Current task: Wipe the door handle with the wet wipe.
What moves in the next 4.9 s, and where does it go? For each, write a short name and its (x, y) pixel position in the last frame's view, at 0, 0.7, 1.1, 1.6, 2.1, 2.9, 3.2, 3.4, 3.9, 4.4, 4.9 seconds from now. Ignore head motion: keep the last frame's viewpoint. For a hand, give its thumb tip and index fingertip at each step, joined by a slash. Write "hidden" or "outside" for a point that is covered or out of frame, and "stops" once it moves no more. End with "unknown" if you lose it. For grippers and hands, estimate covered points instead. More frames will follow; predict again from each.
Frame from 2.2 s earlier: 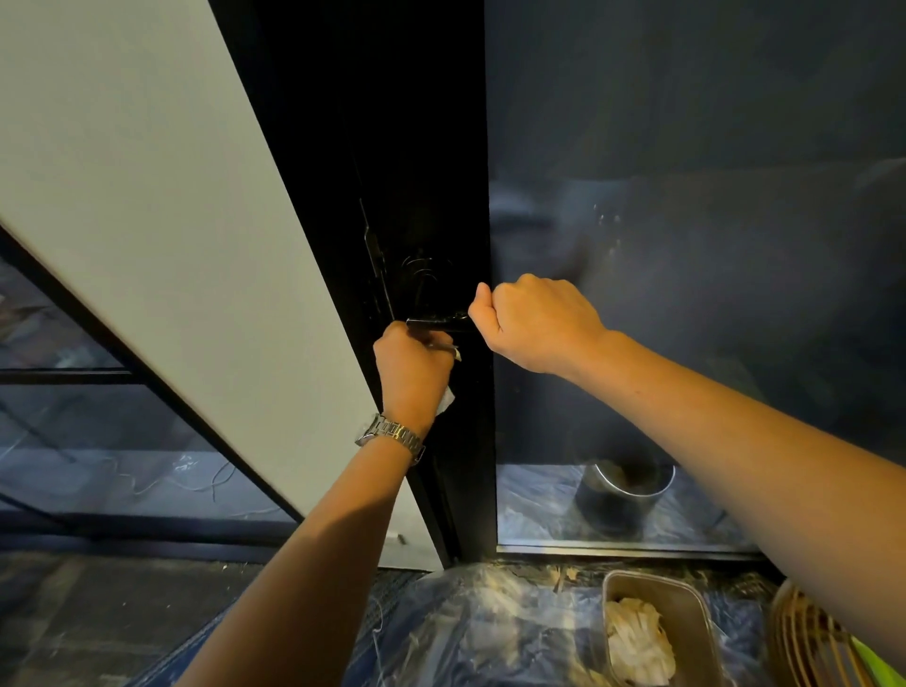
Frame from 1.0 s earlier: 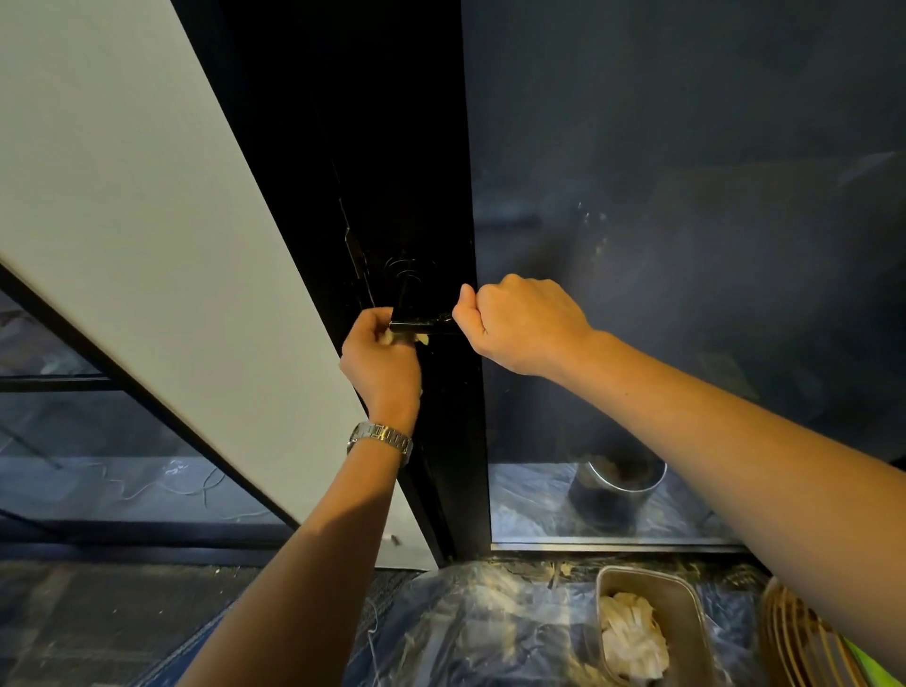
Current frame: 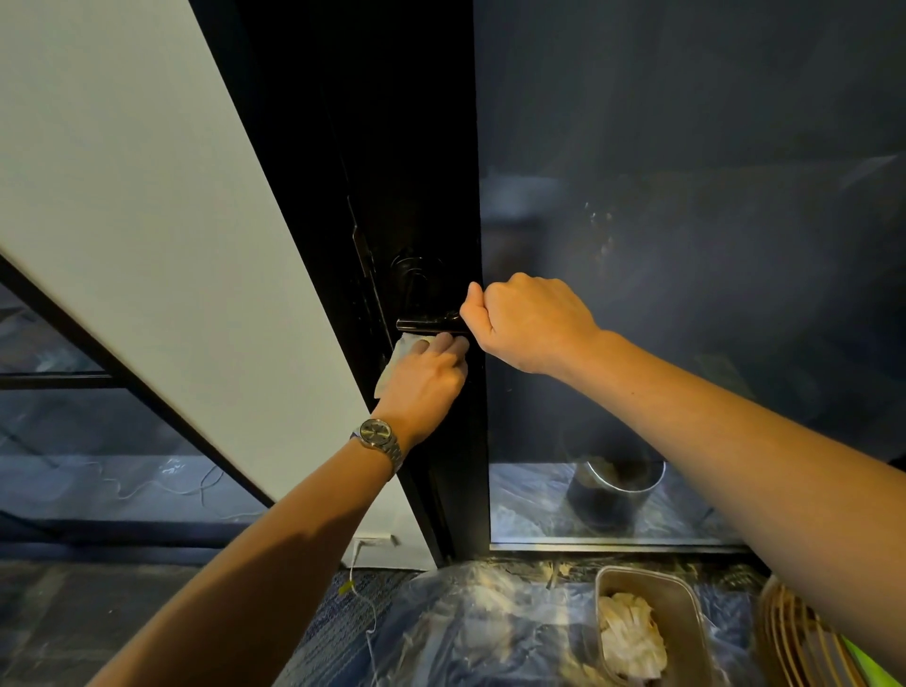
white wet wipe: (403, 354) (443, 378) (464, 346) (456, 390) (452, 385) (470, 381) (469, 385) (473, 373) (444, 399) (426, 356) (454, 389)
left hand: (442, 417)/(455, 391) (454, 409)/(482, 369) (477, 385)/(482, 351) (458, 408)/(468, 400) (442, 362)/(412, 360) (443, 355)/(449, 373) (435, 366)/(435, 365) (445, 345)/(447, 362) (417, 358)/(422, 365) (431, 348)/(417, 342) (431, 354)/(447, 354)

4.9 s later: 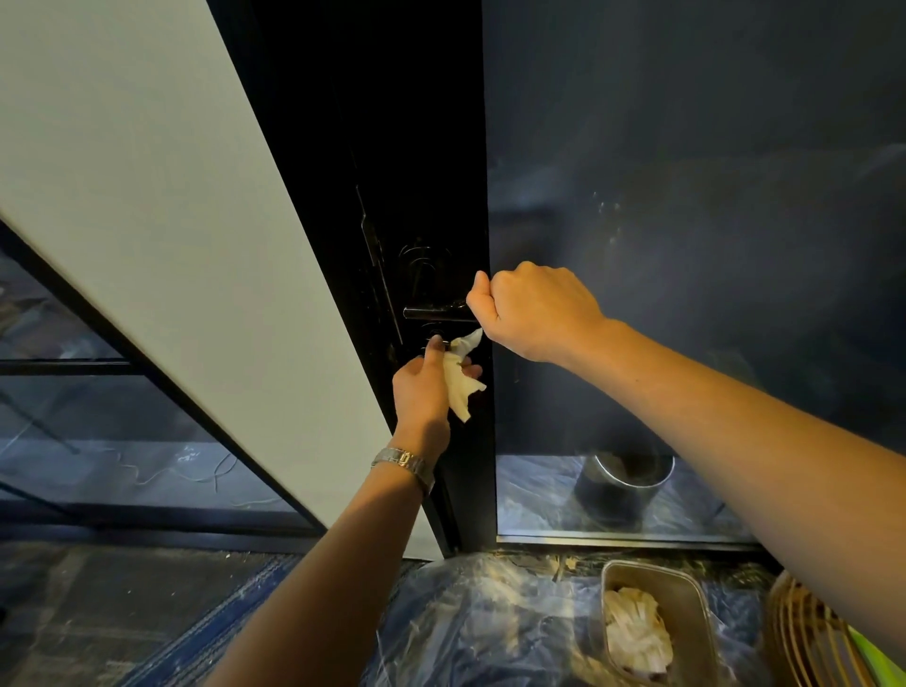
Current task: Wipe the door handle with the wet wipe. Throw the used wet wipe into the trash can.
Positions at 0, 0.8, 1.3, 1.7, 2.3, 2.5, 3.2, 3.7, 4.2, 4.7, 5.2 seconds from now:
white wet wipe: (460, 378) (434, 335) (419, 338) (420, 329) (448, 383) (425, 329) (422, 338) (390, 278) (422, 273) (456, 267) (501, 281)
left hand: (438, 343)/(454, 344) (430, 328)/(429, 322) (426, 327)/(426, 319) (411, 326)/(418, 312) (416, 329)/(409, 316) (427, 333)/(435, 318) (397, 289)/(410, 264) (397, 257)/(394, 244) (394, 253)/(393, 244) (452, 271)/(459, 281) (502, 294)/(499, 198)
right hand: (474, 267)/(512, 326) (472, 269)/(510, 329) (473, 267)/(512, 327) (473, 267)/(511, 328) (471, 268)/(511, 328) (472, 271)/(511, 329) (472, 270)/(513, 327) (472, 269)/(511, 329) (472, 271)/(515, 327) (474, 270)/(513, 325) (495, 280)/(488, 238)

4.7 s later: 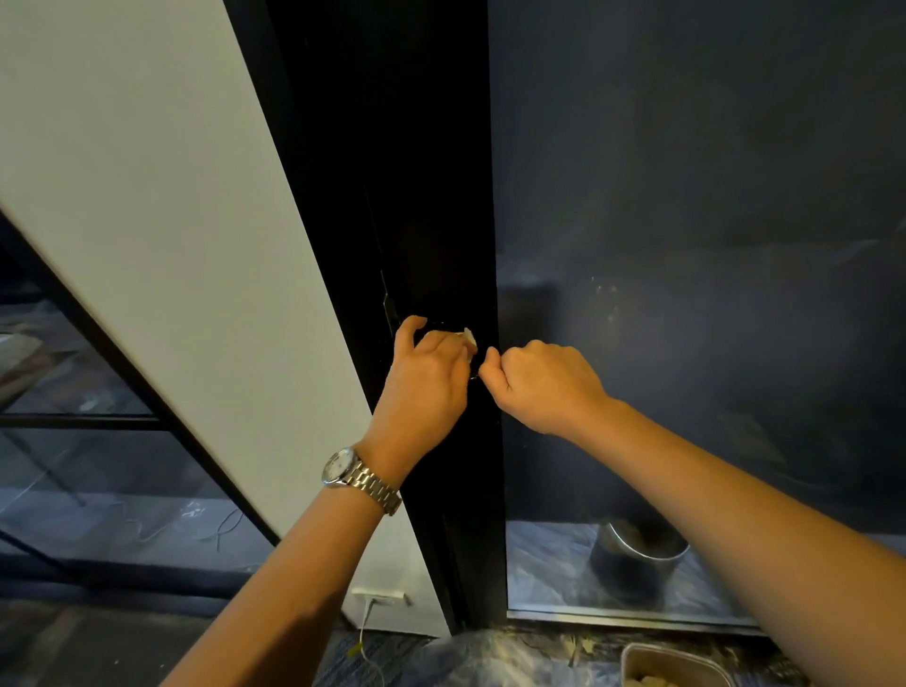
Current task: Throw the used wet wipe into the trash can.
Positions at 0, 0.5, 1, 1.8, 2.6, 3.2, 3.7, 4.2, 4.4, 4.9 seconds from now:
white wet wipe: (467, 341) (508, 354) (546, 369) (543, 319) (483, 371) (519, 425) (618, 414) (587, 403) (558, 436) (690, 531)
left hand: (463, 346)/(470, 353) (509, 367)/(506, 283) (529, 364)/(522, 370) (514, 308)/(566, 246) (459, 274)/(473, 207) (480, 225)/(469, 157) (483, 222)/(462, 157) (485, 223)/(464, 157) (480, 228)/(467, 161) (481, 231)/(470, 171)
right hand: (483, 344)/(519, 395) (502, 354)/(496, 314) (574, 304)/(564, 288) (519, 315)/(516, 295) (487, 386)/(485, 372) (519, 351)/(536, 381) (500, 374)/(522, 391) (478, 355)/(490, 401) (518, 344)/(516, 375) (674, 493)/(678, 500)

